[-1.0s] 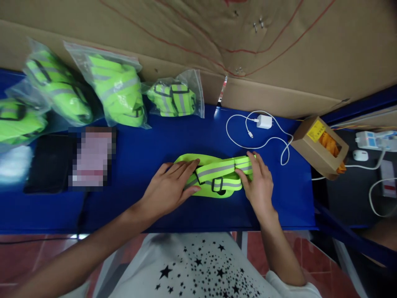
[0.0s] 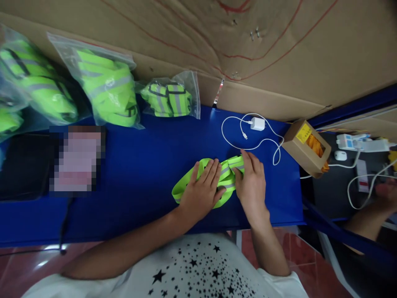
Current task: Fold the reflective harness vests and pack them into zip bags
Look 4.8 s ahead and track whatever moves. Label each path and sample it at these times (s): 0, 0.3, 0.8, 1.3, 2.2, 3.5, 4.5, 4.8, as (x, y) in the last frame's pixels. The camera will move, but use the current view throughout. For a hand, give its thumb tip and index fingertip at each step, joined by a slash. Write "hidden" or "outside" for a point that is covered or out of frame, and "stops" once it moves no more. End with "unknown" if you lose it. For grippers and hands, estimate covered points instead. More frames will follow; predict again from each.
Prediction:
neon reflective harness vest: (211, 180) (206, 178) (209, 183) (212, 182) (210, 185) (221, 182) (202, 184) (198, 182)
left hand: (225, 188)/(223, 166) (221, 186)/(221, 163) (210, 193)/(207, 169) (213, 195)/(208, 171) (210, 195)/(205, 176) (206, 192)/(217, 172) (210, 171)/(208, 146) (209, 165)/(207, 155)
right hand: (239, 167)/(240, 150) (232, 177)/(225, 152) (213, 181)/(209, 161) (214, 173)/(226, 158) (209, 177)/(219, 160) (212, 200)/(203, 187) (210, 153)/(211, 144) (211, 151)/(209, 144)

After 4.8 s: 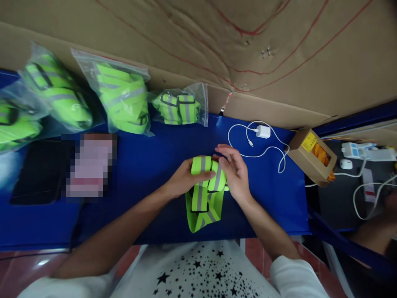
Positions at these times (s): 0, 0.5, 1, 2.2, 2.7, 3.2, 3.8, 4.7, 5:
neon reflective harness vest: (207, 190) (213, 186) (213, 188) (204, 178) (206, 182) (212, 172) (208, 169) (194, 158) (202, 167)
left hand: (217, 173)/(215, 162) (216, 183)/(218, 157) (216, 190)/(215, 154) (206, 170)/(204, 150) (206, 181)/(208, 157) (202, 180)/(225, 173) (212, 183)/(212, 145) (197, 151)/(193, 144) (207, 166)/(201, 153)
right hand: (219, 160)/(217, 152) (219, 164)/(218, 153) (211, 177)/(214, 163) (198, 190)/(196, 175) (203, 190)/(199, 188) (222, 172)/(213, 168) (212, 184)/(208, 168) (214, 174)/(214, 157) (221, 171)/(220, 150)

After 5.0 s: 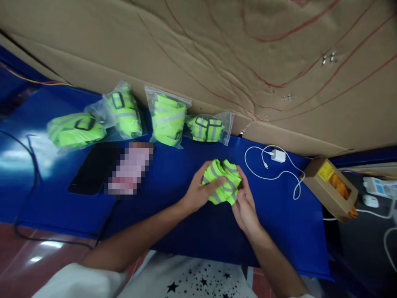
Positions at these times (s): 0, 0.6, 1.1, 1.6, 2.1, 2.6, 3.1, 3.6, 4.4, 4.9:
neon reflective harness vest: (222, 181) (226, 194) (231, 195) (220, 193) (219, 193) (221, 193) (268, 183) (261, 189) (242, 197) (245, 200)
clear zip bag: hidden hidden hidden hidden hidden (82, 101) (206, 181) (200, 180) (201, 200) (209, 231)
bagged reflective vest: (76, 130) (76, 130) (76, 130) (74, 127) (79, 129) (85, 130) (92, 132) stops
bagged reflective vest: (125, 111) (125, 111) (125, 111) (125, 111) (124, 117) (127, 120) (129, 124) stops
left hand: (229, 181)/(222, 169) (238, 203)/(229, 181) (237, 207)/(236, 183) (113, 141)/(112, 143) (110, 130)/(108, 133) (61, 111)/(62, 116) (193, 199)/(181, 176) (215, 202)/(215, 203) (228, 217)/(230, 183) (244, 217)/(238, 177)
right hand: (240, 187)/(239, 168) (219, 204)/(230, 175) (221, 200)/(232, 176) (216, 196)/(227, 175) (216, 196)/(226, 175) (218, 195)/(228, 175) (264, 185)/(273, 173) (258, 193)/(263, 179) (237, 201)/(247, 185) (239, 219)/(248, 183)

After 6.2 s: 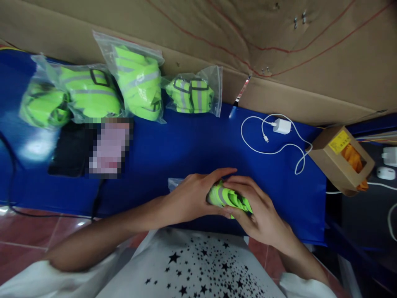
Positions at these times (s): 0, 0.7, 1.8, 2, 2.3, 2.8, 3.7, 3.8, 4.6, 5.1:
neon reflective harness vest: (228, 199) (227, 202) (220, 195) (218, 196) (218, 193) (213, 213) (205, 194) (207, 186) (198, 199) (206, 177)
clear zip bag: (195, 199) (199, 205) (201, 210) (200, 211) (207, 202) (210, 209) (203, 193) (205, 183) (202, 195) (208, 172)
left hand: (235, 211)/(234, 169) (234, 217)/(235, 171) (227, 222)/(235, 183) (236, 211)/(237, 189) (237, 198)/(238, 173) (240, 206)/(247, 181) (205, 158)/(223, 162) (206, 159)/(220, 167) (217, 166)/(224, 177) (203, 152)/(216, 151)
right hand: (228, 207)/(224, 186) (236, 213)/(220, 191) (229, 198)/(218, 186) (231, 195)/(221, 192) (242, 194)/(226, 179) (237, 211)/(220, 190) (230, 191)/(219, 187) (234, 178)/(225, 170) (223, 194)/(221, 196) (229, 157)/(224, 156)

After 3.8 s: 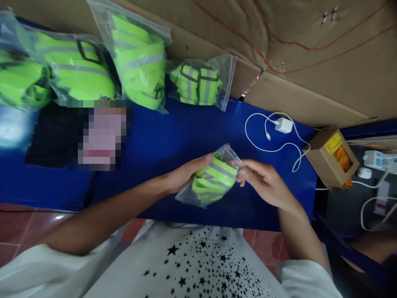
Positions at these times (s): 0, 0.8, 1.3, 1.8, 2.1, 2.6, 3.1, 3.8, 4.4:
neon reflective harness vest: (213, 181) (202, 194) (211, 173) (210, 178) (218, 178) (199, 191) (195, 193) (193, 194) (190, 191)
clear zip bag: (210, 179) (206, 191) (212, 169) (212, 174) (219, 176) (200, 189) (196, 192) (195, 192) (191, 190)
left hand: (215, 154)/(226, 163) (224, 162)/(228, 173) (212, 147)/(222, 147) (220, 164)/(211, 144) (215, 155)/(209, 135) (197, 176)/(200, 154) (189, 165)/(189, 161) (187, 168)/(194, 153) (185, 160)/(186, 160)
right hand: (240, 175)/(231, 167) (228, 189)/(224, 191) (235, 153)/(228, 152) (240, 159)/(230, 140) (233, 167)/(234, 143) (218, 165)/(218, 161) (219, 160)/(213, 157) (219, 162)/(213, 161) (218, 164)/(218, 165)

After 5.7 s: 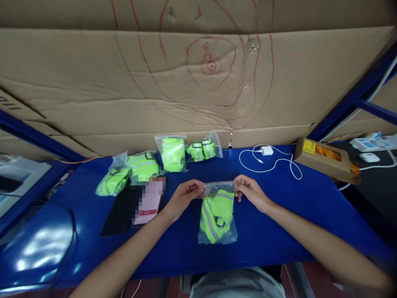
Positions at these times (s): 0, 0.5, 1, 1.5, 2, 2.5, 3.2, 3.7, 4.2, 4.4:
neon reflective harness vest: (217, 215) (217, 216) (219, 226) (222, 237) stops
clear zip bag: (218, 212) (218, 213) (220, 224) (221, 235) stops
left hand: (206, 187)/(205, 186) (211, 193)/(213, 189) (215, 199)/(216, 198) (218, 205)/(220, 207) (213, 199)/(214, 202) (169, 194)/(148, 179) (167, 201)/(146, 188) (221, 200)/(219, 203) (219, 206)/(217, 209) (219, 205)/(216, 210)
right hand: (233, 181)/(234, 185) (231, 187)/(233, 189) (228, 194)/(230, 196) (227, 202)/(228, 204) stops

